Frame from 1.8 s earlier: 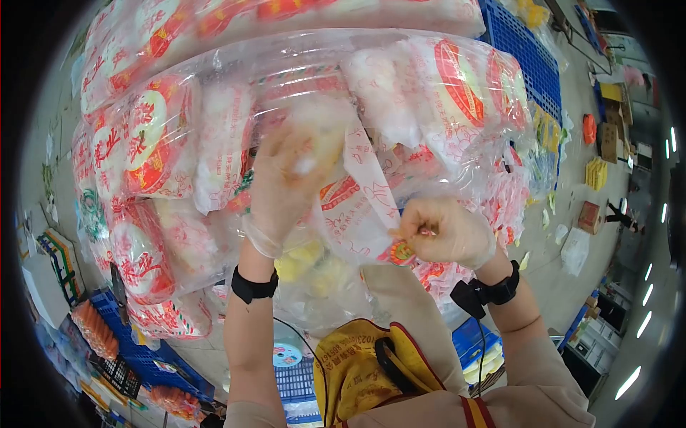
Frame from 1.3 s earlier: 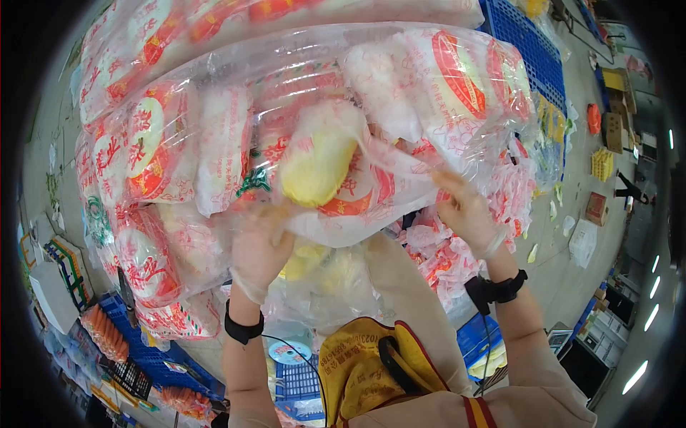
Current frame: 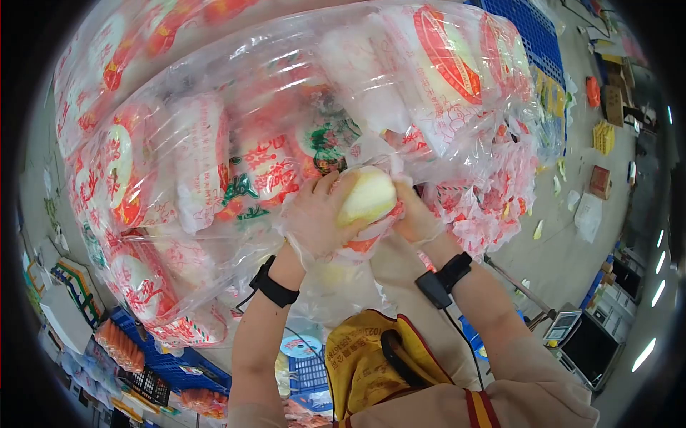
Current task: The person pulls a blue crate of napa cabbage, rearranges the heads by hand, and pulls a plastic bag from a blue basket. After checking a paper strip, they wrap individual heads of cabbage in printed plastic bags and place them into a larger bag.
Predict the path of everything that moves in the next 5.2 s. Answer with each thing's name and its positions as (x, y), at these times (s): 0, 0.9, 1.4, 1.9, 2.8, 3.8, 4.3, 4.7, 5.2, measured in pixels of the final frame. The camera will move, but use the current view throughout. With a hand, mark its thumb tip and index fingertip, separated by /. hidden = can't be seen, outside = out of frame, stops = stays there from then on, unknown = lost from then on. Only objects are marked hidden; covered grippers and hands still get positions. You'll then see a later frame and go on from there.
napa cabbage head: (362, 199) (167, 253) (235, 347) (305, 301) hidden hidden hidden hidden hidden
red-printed plastic wrapper: (377, 227) (414, 217) (496, 304) hidden hidden hidden hidden hidden hidden
napa cabbage head: (362, 77) (362, 77) (362, 77) (362, 77) (362, 77) (299, 177) (316, 188) (331, 181) (320, 178)
red-printed plastic wrapper: (362, 77) (362, 77) (362, 77) (362, 77) (362, 77) (301, 176) (317, 191) (334, 184) (347, 181)
translucent plastic bag: (338, 284) (338, 284) (338, 284) (277, 311) (322, 303) stops
left hand: (358, 219)/(348, 172) (185, 225)/(204, 183) (226, 353)/(238, 327) (298, 302)/(297, 284) (266, 305)/(270, 300) (257, 137)/(262, 120) (290, 142)/(309, 120) (315, 134)/(317, 114) (293, 132)/(301, 116)
right hand: (400, 190)/(375, 181) (479, 248)/(476, 232) (354, 315)/(358, 281) (357, 301)/(347, 289) (451, 211)/(437, 194) (342, 199)/(350, 173) (344, 183)/(325, 158) (350, 173)/(349, 173) (413, 205)/(407, 202)

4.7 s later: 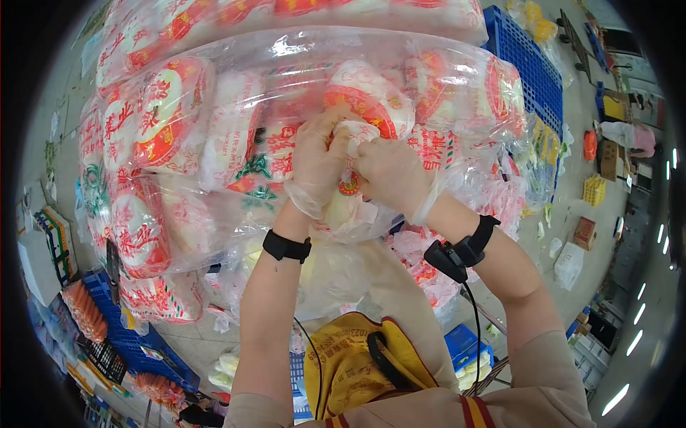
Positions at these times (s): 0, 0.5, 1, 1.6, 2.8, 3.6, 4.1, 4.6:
napa cabbage head: (345, 174) (336, 170) (310, 176) (310, 185) (310, 188) (151, 277) (175, 230) (248, 206)
red-printed plastic wrapper: (347, 178) (357, 179) (363, 192) (338, 187) (336, 225) (473, 281) hidden hidden
left hand: (343, 130)/(347, 115) (327, 124)/(334, 113) (291, 156)/(289, 137) (317, 219)/(278, 166) (316, 192)/(307, 147) (168, 286)/(184, 221) (155, 268)/(179, 201) (195, 204)/(221, 177)
right hand: (364, 170)/(362, 169) (409, 212)/(403, 209) (473, 223)/(471, 210) (363, 170)/(357, 140) (352, 209)/(346, 198) (507, 286)/(513, 272) (332, 283)/(335, 244) (326, 276)/(324, 230)

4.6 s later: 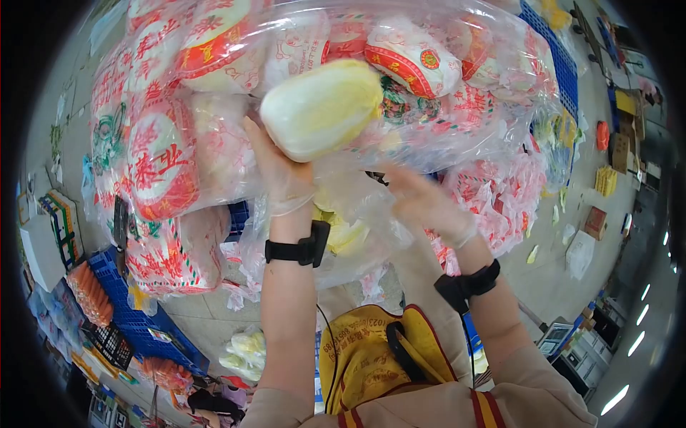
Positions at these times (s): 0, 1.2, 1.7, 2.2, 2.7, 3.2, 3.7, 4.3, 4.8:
napa cabbage head: (322, 109) (339, 202) stops
napa cabbage head: (413, 58) (413, 58) (413, 58) (413, 58) (414, 61) (388, 80) (400, 85) (409, 87) (414, 87)
red-printed plastic wrapper: (413, 58) (413, 58) (413, 58) (413, 58) (413, 62) (385, 83) (394, 90) (403, 92) (406, 93)
translucent plastic bag: (348, 227) (334, 219) (346, 228) (354, 209) (414, 167) stops
left hand: (243, 119)/(275, 96) (301, 215)/(295, 205) (362, 304)/(356, 302) (312, 223)/(312, 215) (396, 29)/(393, 25) (388, 31)/(395, 39) (408, 51)/(394, 39) (435, 59)/(428, 34) (441, 59)/(435, 33)
right hand: (395, 207)/(388, 159) (411, 248)/(401, 237) (432, 203)/(422, 187) (438, 159)/(434, 145) (430, 75)/(447, 53) (430, 83)/(425, 71) (442, 72)/(442, 53) (438, 94)/(435, 91) (442, 91)/(439, 89)

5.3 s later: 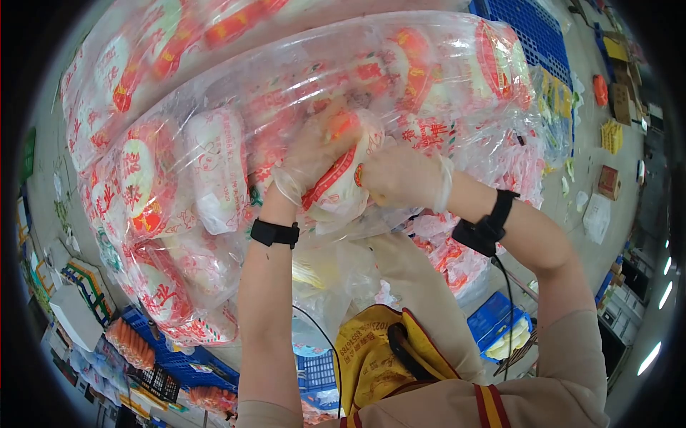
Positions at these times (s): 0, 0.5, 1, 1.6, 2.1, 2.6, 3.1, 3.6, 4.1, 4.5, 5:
napa cabbage head: (343, 164) (343, 162) (347, 161) (321, 139) (370, 156) (370, 156) (349, 146) (338, 163) (331, 240) (326, 300) (313, 353)
red-printed plastic wrapper: (343, 164) (342, 163) (346, 161) (369, 171) (404, 193) (416, 186) (369, 195) (390, 159) (376, 219) (362, 283) (399, 295)
left hand: (357, 133)/(345, 93) (357, 131)/(344, 94) (354, 131)/(345, 96) (328, 192)/(322, 144) (346, 250)/(359, 240) (317, 200)/(311, 176) (367, 147)/(346, 116) (318, 147)/(327, 136) unknown
right hand: (377, 187)/(377, 181) (368, 166)/(362, 159) (385, 195)/(382, 183) (467, 241)/(466, 232) (453, 194)/(464, 152) (491, 157)/(476, 144) (377, 190)/(370, 182) (374, 185)/(368, 172) (448, 204)/(449, 167) (380, 314)/(375, 302) (457, 302)/(441, 316)

